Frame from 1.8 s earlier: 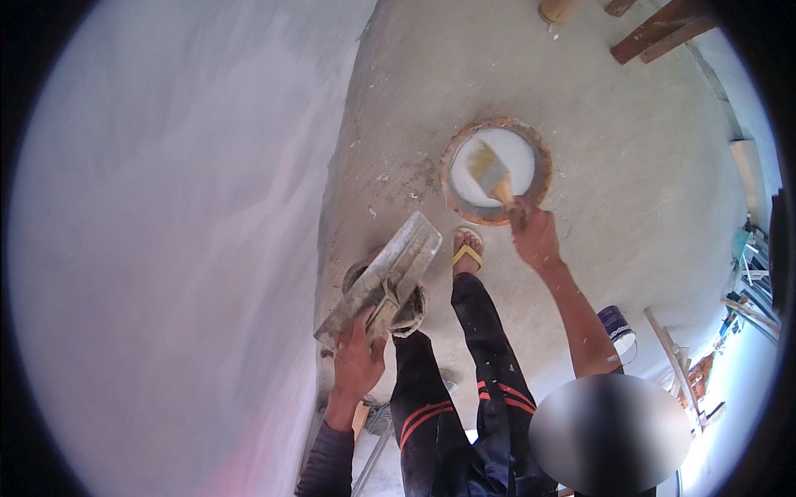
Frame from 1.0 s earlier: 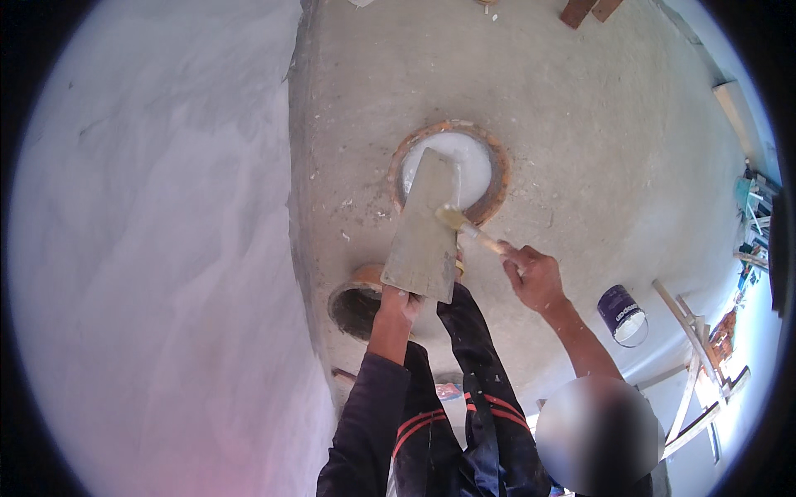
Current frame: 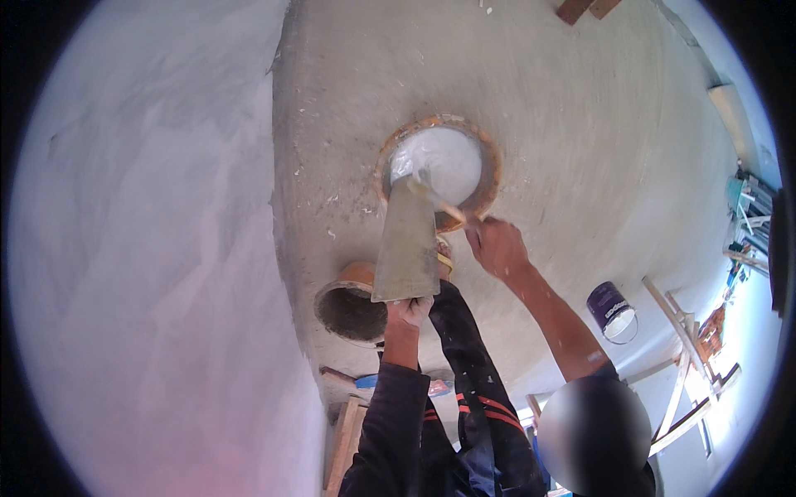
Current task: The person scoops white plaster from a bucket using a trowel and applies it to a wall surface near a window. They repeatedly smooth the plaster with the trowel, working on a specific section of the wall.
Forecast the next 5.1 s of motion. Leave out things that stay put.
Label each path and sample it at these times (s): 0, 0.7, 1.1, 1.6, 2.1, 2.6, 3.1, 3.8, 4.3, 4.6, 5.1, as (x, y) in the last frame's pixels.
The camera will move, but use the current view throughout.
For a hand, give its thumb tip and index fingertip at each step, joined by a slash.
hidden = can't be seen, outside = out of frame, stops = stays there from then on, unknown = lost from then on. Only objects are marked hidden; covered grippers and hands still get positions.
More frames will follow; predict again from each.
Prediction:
rectangular plastering trowel: (408, 241) (419, 250) (417, 247) (423, 257) (400, 245) (387, 251) (384, 266) (527, 283) (626, 299) (645, 319) hidden
wooden-handled paintbrush: (443, 204) (458, 185) (450, 196) (479, 203) (469, 219) (469, 209) (473, 192) (482, 241) hidden hidden hidden
left hand: (394, 258)/(413, 247) (397, 291)/(405, 280) (386, 276)/(404, 272) (400, 292)/(383, 272) (407, 285)/(383, 258) (400, 294)/(382, 263) (393, 314)/(368, 288) (515, 407)/(510, 384) (356, 494)/(332, 468) outside outside
right hand: (472, 228)/(474, 220) (479, 204)/(483, 202) (475, 216)/(480, 213) (491, 224)/(490, 219) (498, 261)/(500, 241) (490, 243)/(494, 227) (484, 219)/(487, 213) (519, 336)/(524, 308) (609, 299)/(627, 290) (651, 322)/(656, 301) unknown

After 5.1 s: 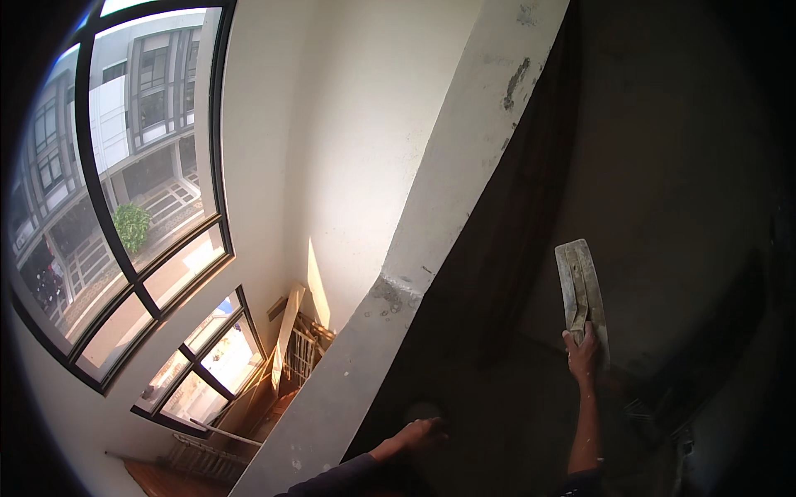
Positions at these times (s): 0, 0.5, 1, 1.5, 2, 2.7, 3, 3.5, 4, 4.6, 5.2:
rectangular plastering trowel: (582, 302) (586, 171) (595, 9) outside outside outside (569, 8) outside (560, 51) (545, 33) outside
left hand: (448, 438)/(445, 421) (434, 435)/(432, 428) (445, 423)/(443, 423) (474, 386)/(476, 383) (447, 396)/(455, 395) (442, 396)/(452, 395) (439, 407)/(449, 406) (440, 398)/(450, 397) stops
right hand: (566, 334)/(584, 324) (586, 214)/(602, 201) (605, 32)/(624, 37) outside (584, 6)/(603, 11) outside (580, 23)/(600, 27) (587, 5)/(608, 12) (580, 72)/(599, 74) (566, 59)/(585, 59) outside/(622, 3)

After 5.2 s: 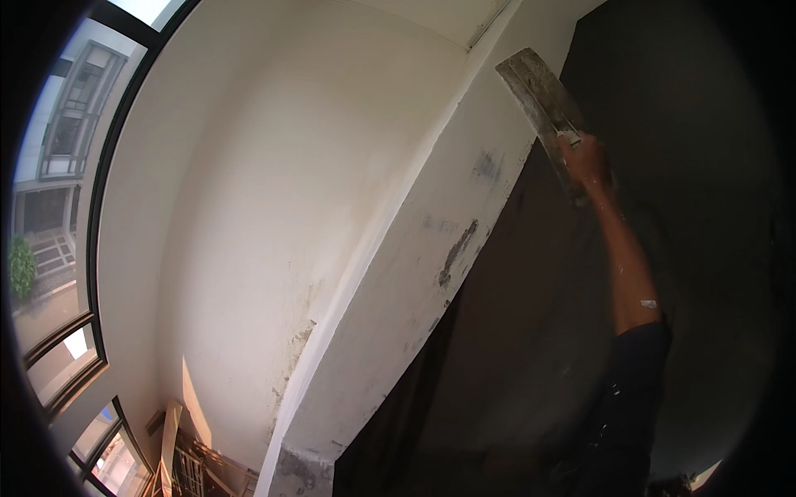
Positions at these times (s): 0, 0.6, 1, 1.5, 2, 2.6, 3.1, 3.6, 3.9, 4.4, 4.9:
rectangular plastering trowel: (552, 118) (530, 176) (550, 117) (453, 256) (496, 203) (467, 275) (417, 354) (392, 409) (411, 378) (456, 259) (556, 92)
right hand: (562, 134)/(575, 140) (545, 211)/(559, 208) (559, 132)/(574, 139) (482, 277)/(500, 267) (515, 241)/(528, 236) (493, 318)/(505, 310) (426, 392)/(442, 389) (403, 440)/(418, 440) (416, 412)/(430, 410) (490, 303)/(499, 303) (565, 91)/(572, 102)

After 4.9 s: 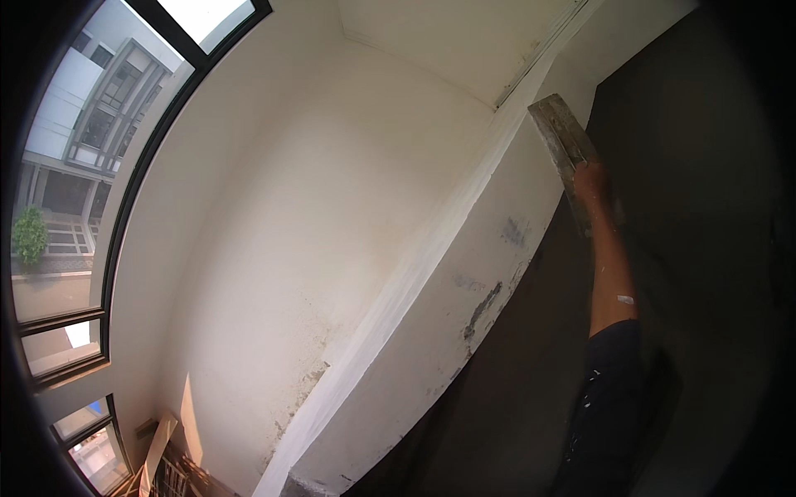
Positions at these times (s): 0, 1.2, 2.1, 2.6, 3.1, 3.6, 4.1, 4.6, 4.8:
rectangular plastering trowel: (575, 158) (559, 173) (543, 192) (576, 157) (503, 235) (578, 176) (537, 250) (566, 196) (544, 234)
right hand: (583, 157)/(588, 167) (572, 195)/(578, 203) (564, 212)/(570, 218) (588, 160)/(595, 171) (543, 243)/(551, 242) (592, 183)/(598, 192) (569, 259)/(574, 259) (584, 217)/(591, 225) (565, 262)/(572, 265)

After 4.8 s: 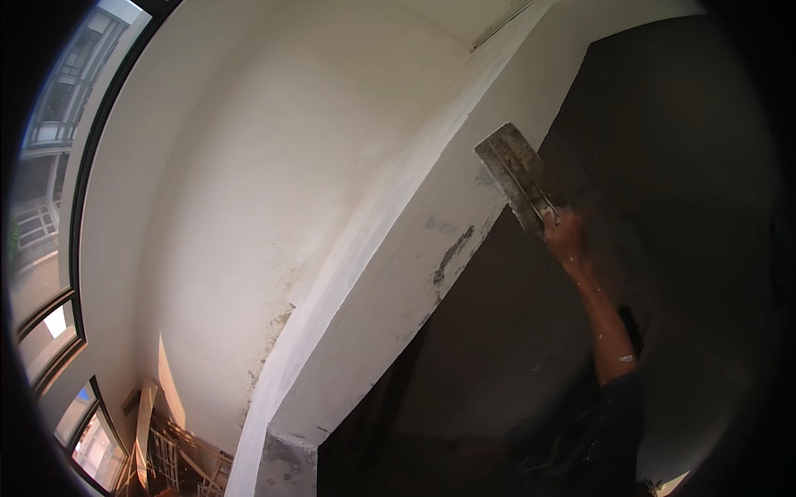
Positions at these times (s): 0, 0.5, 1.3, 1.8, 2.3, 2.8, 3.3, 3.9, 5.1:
rectangular plastering trowel: (527, 185) (541, 260) (598, 99) (577, 113) (589, 114) (539, 165) (518, 391) outside outside
left hand: outside outside outside/(353, 496) outside outside/(358, 496) outside outside outside outside
right hand: (548, 216)/(555, 219) (565, 268)/(562, 280) (599, 113)/(613, 108) (587, 133)/(598, 124) (595, 125)/(607, 125) (550, 203)/(566, 191) outside outside outside

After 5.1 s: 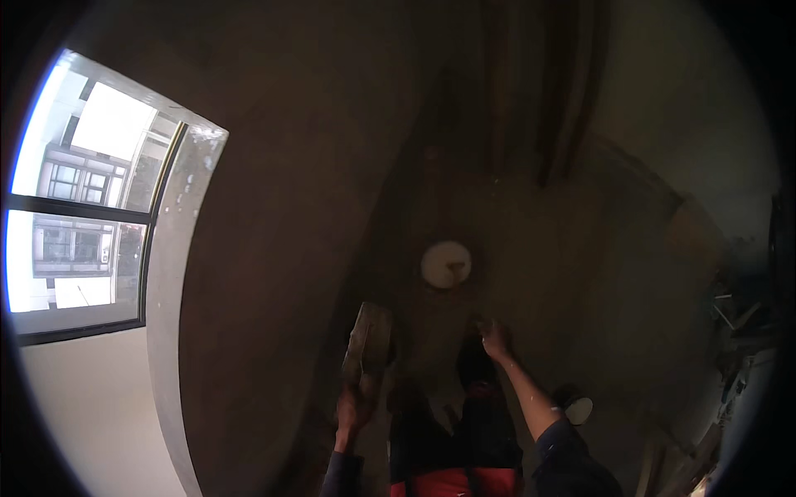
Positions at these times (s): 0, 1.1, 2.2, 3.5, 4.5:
rectangular plastering trowel: (366, 357) (412, 302) (402, 299) (406, 296) (408, 291)
left hand: (375, 397)/(352, 375) (429, 318)/(419, 310) (406, 326)/(408, 307) (409, 318)/(414, 304) (420, 308)/(411, 297)
right hand: (480, 324)/(484, 317) (466, 306)/(462, 286) (469, 286)/(465, 278) (470, 299)/(466, 285) (468, 286)/(469, 277)

